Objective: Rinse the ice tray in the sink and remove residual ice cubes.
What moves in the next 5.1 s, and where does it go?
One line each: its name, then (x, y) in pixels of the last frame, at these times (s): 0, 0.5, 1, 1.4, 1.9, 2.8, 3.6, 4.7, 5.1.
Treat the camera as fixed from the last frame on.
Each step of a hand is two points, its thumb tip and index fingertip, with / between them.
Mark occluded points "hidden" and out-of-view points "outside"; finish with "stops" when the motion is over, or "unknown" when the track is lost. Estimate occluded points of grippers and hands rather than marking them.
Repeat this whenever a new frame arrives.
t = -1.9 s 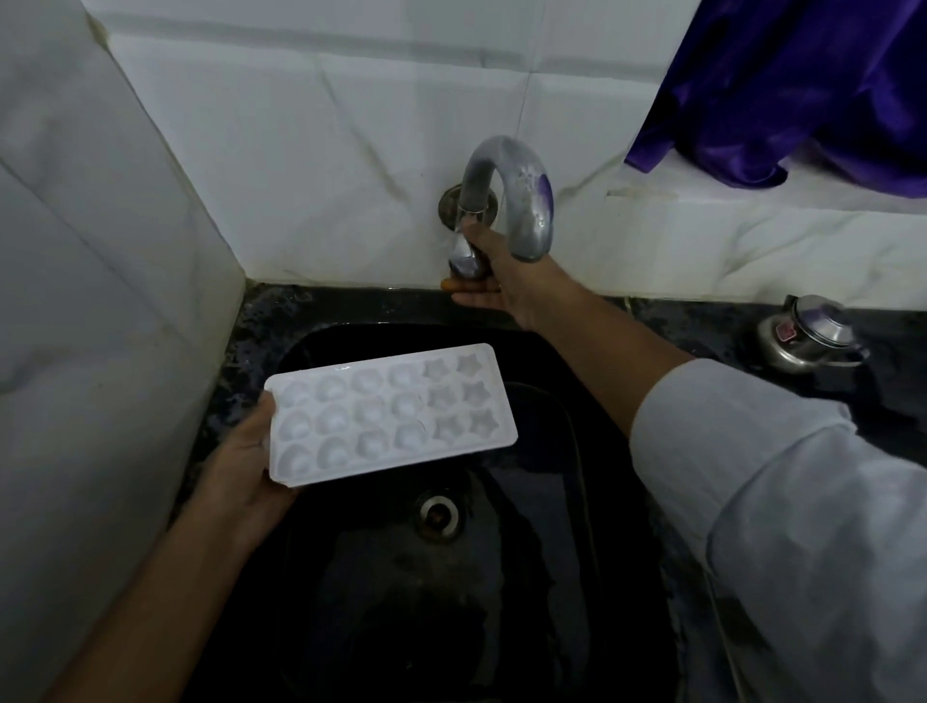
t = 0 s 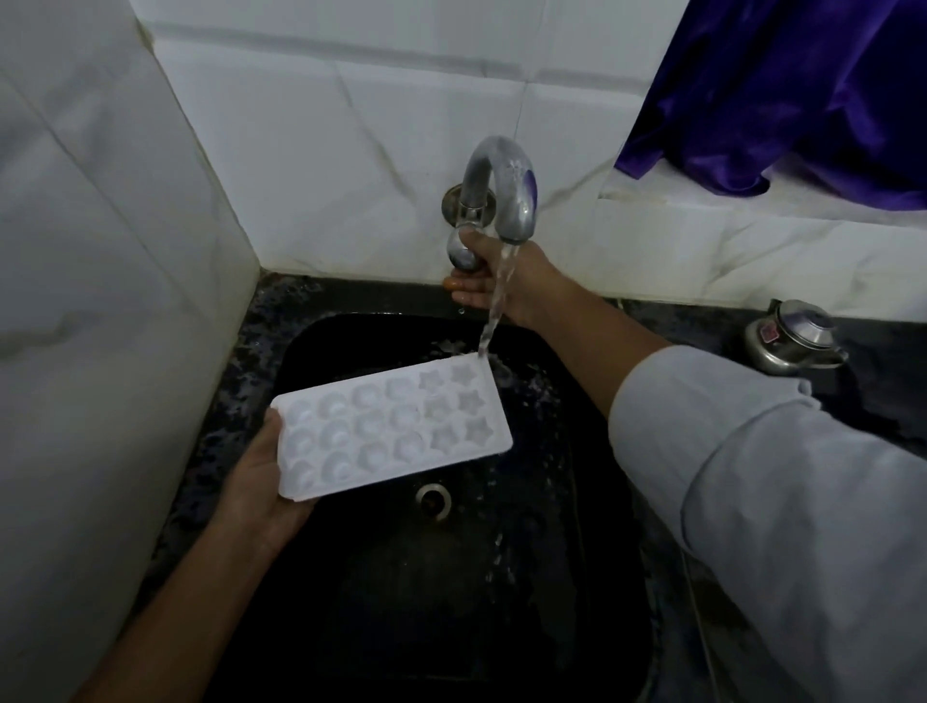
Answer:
white plastic ice tray: hidden hidden (393, 420) (386, 397) (392, 394) (437, 376) (490, 376) (546, 384) (565, 386)
right hand: (458, 240)/(459, 262) (459, 245)/(457, 270) (500, 449)/(492, 408) (484, 425)/(491, 376) (471, 406)/(488, 342) (505, 455)/(507, 367) (489, 455)/(497, 363) (485, 465)/(486, 375) (470, 431)/(483, 349)

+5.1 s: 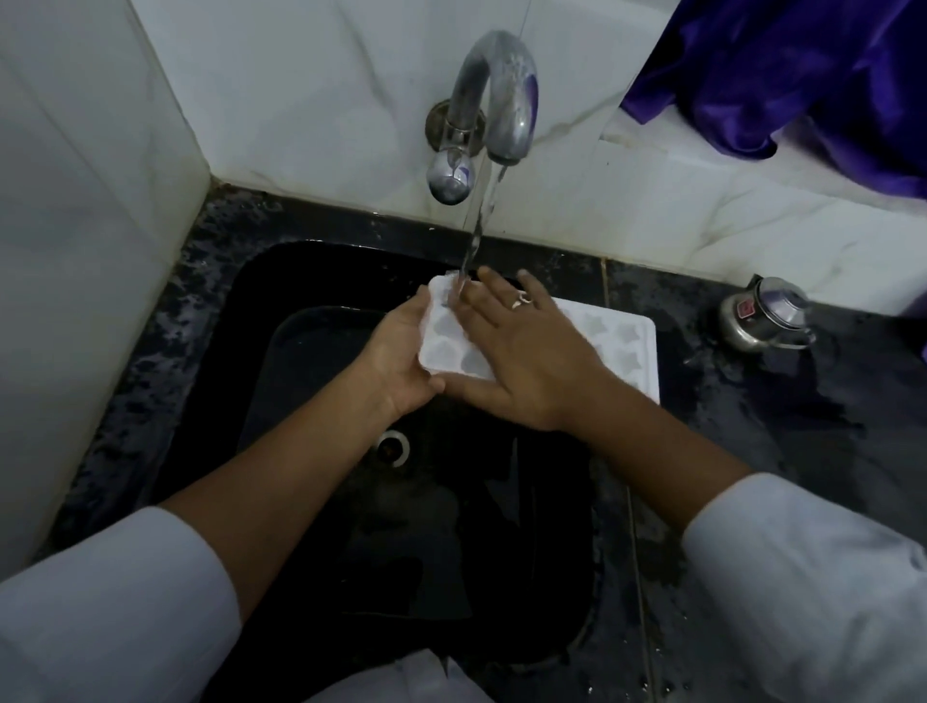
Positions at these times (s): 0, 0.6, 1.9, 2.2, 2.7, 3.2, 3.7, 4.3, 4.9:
white plastic ice tray: (539, 341) (518, 339) (461, 351) (455, 351) (416, 353) (371, 333) (374, 315) (436, 325) (446, 336)
left hand: (429, 289)/(475, 301) (418, 287)/(463, 293) (359, 305)/(400, 294) (343, 306)/(387, 296) (300, 311)/(346, 298) (246, 295)/(295, 272) (258, 282)/(307, 272) (328, 284)/(378, 290) (346, 299)/(407, 308)
right hand: (434, 378)/(457, 292) (421, 399)/(433, 313) (413, 348)/(449, 312) (376, 340)/(420, 306) (373, 341)/(410, 313) (434, 372)/(466, 301) (473, 354)/(481, 360) (459, 362)/(469, 378) (403, 380)/(409, 401)

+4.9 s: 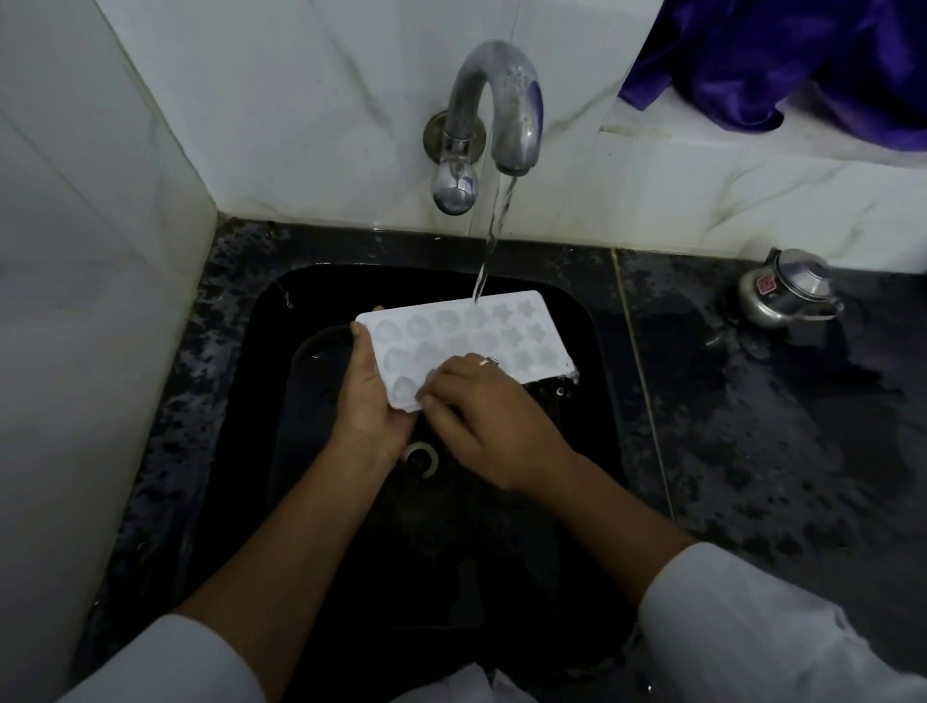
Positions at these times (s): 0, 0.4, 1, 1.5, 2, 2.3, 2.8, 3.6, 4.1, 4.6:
white plastic ice tray: (466, 346) (476, 362) (474, 368) (480, 368) (481, 372) (480, 366) (475, 377) (420, 354) (432, 365) (439, 361)
left hand: (363, 320)/(423, 321) (421, 324)/(435, 315) (449, 307)/(453, 324) (454, 299)/(459, 324) (440, 304)/(469, 325) (431, 301)/(463, 316) (430, 313)/(463, 327) (345, 300)/(382, 299) (368, 307)/(404, 309) (355, 303)/(398, 307)
right hand: (429, 396)/(436, 416) (475, 317)/(503, 327) (454, 337)/(488, 337) (482, 325)/(517, 340) (448, 342)/(485, 336) (441, 348)/(475, 343) (471, 335)/(510, 346) (412, 380)/(443, 362) (458, 353)/(491, 370) (423, 361)/(464, 338)

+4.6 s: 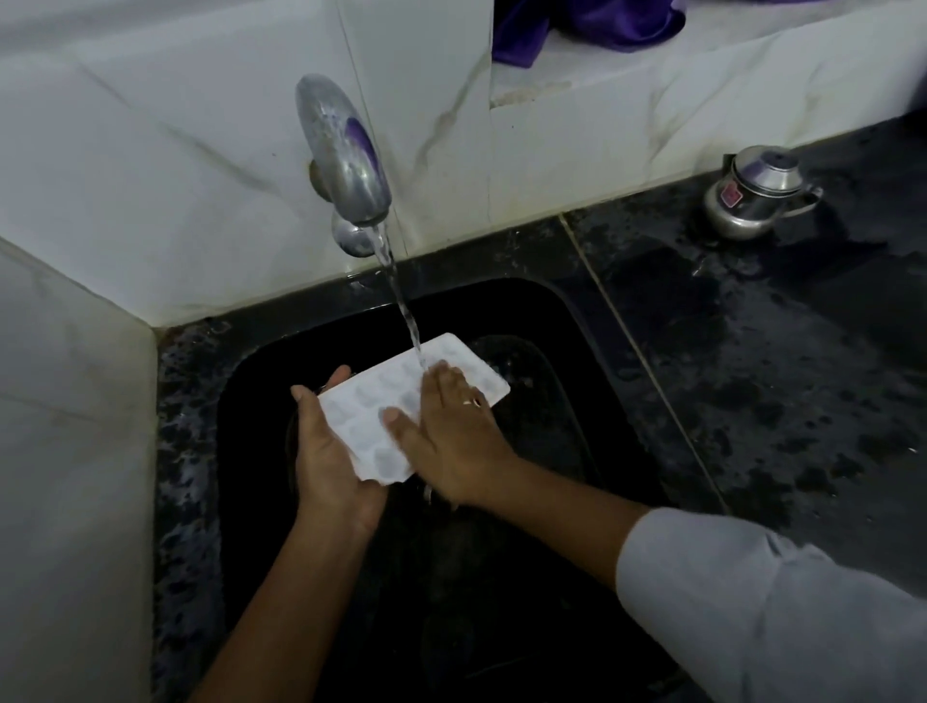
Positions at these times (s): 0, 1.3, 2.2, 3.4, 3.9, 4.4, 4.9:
white plastic ice tray: (413, 404) (356, 449) (381, 454) (407, 432) (400, 419) (391, 416) (400, 430)
left hand: (301, 384)/(351, 366) (225, 500)/(278, 483) (266, 517)/(318, 493) (379, 431)/(380, 425) (381, 433)/(370, 415) (375, 431)/(366, 410) (383, 448)/(375, 411)
right hand: (395, 413)/(434, 367) (425, 362)/(412, 374) (429, 344)/(449, 358) (468, 401)/(458, 414) (430, 381)/(423, 398) (426, 388)/(424, 406) (416, 356)/(426, 376)

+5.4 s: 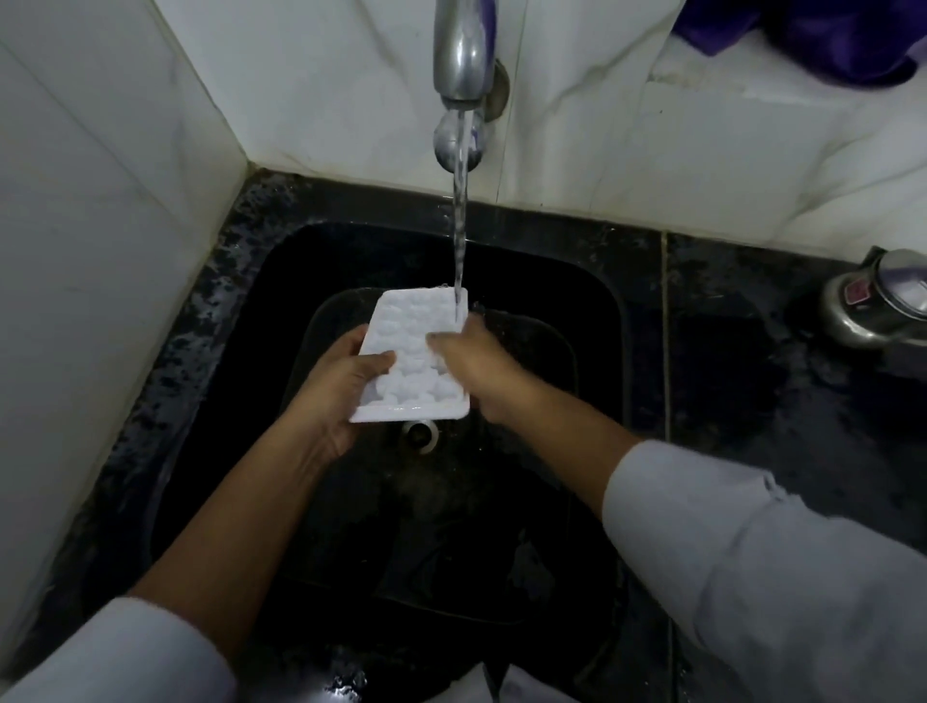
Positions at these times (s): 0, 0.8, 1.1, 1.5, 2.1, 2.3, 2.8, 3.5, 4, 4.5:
white plastic ice tray: (414, 351) (493, 344) (509, 344) (495, 342) (509, 377) (518, 388) (495, 408) (454, 360) (432, 318) (457, 352)
left hand: (395, 362)/(397, 337) (439, 320)/(455, 321) (454, 337)/(472, 331) (438, 344)/(464, 343) (455, 322)/(473, 310) (453, 309)/(471, 304) (418, 314)/(432, 321) (373, 253)/(429, 302) (376, 278)/(432, 299) (399, 311)/(449, 334)
right hand: (433, 334)/(433, 327) (512, 352)/(493, 343) (531, 351)/(510, 343) (526, 349)/(507, 346) (544, 347)/(527, 341) (550, 356)/(534, 343) (524, 372)/(506, 348) (466, 297)/(484, 325) (418, 320)/(445, 286) (492, 317)/(532, 313)

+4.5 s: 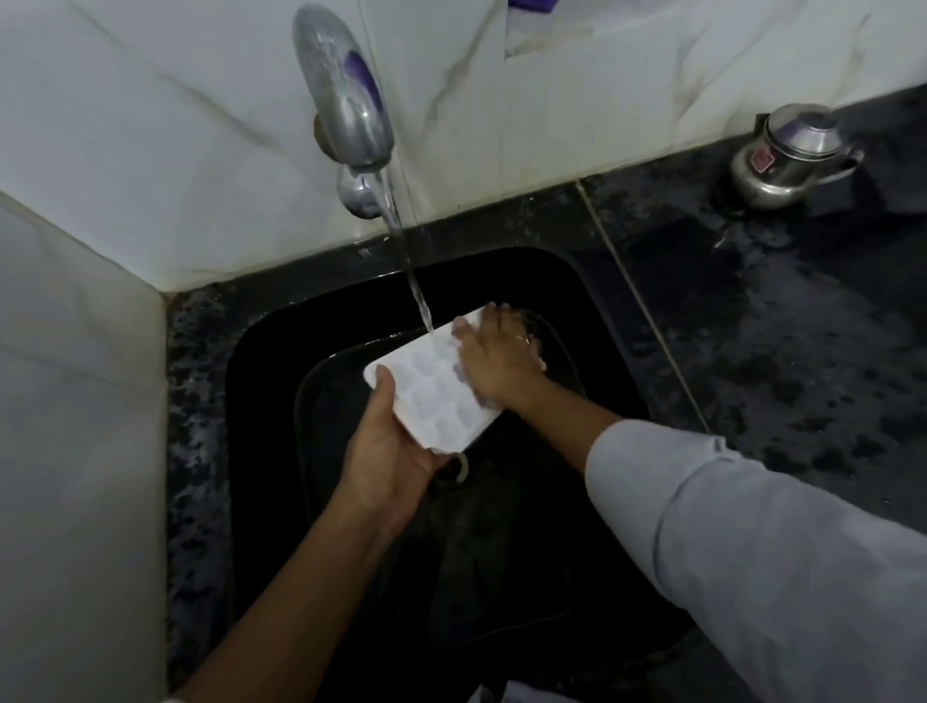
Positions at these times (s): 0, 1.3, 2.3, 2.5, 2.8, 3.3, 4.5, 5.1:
white plastic ice tray: (450, 375) (439, 389) (502, 308) (514, 300) (526, 317) (468, 324) (402, 362) (359, 379)
left hand: (383, 367)/(436, 364) (335, 365)/(392, 344) (382, 297)/(440, 282) (386, 292)/(440, 269) (390, 303)/(448, 280) (354, 315)/(392, 287) (296, 365)/(327, 332) (255, 385)/(284, 351)
right hand: (465, 328)/(496, 306) (398, 440)/(389, 378) (434, 450)/(413, 331) (418, 417)/(406, 298) (410, 402)/(404, 287) (440, 457)/(420, 335) (405, 398)/(403, 284) (419, 441)/(403, 323)

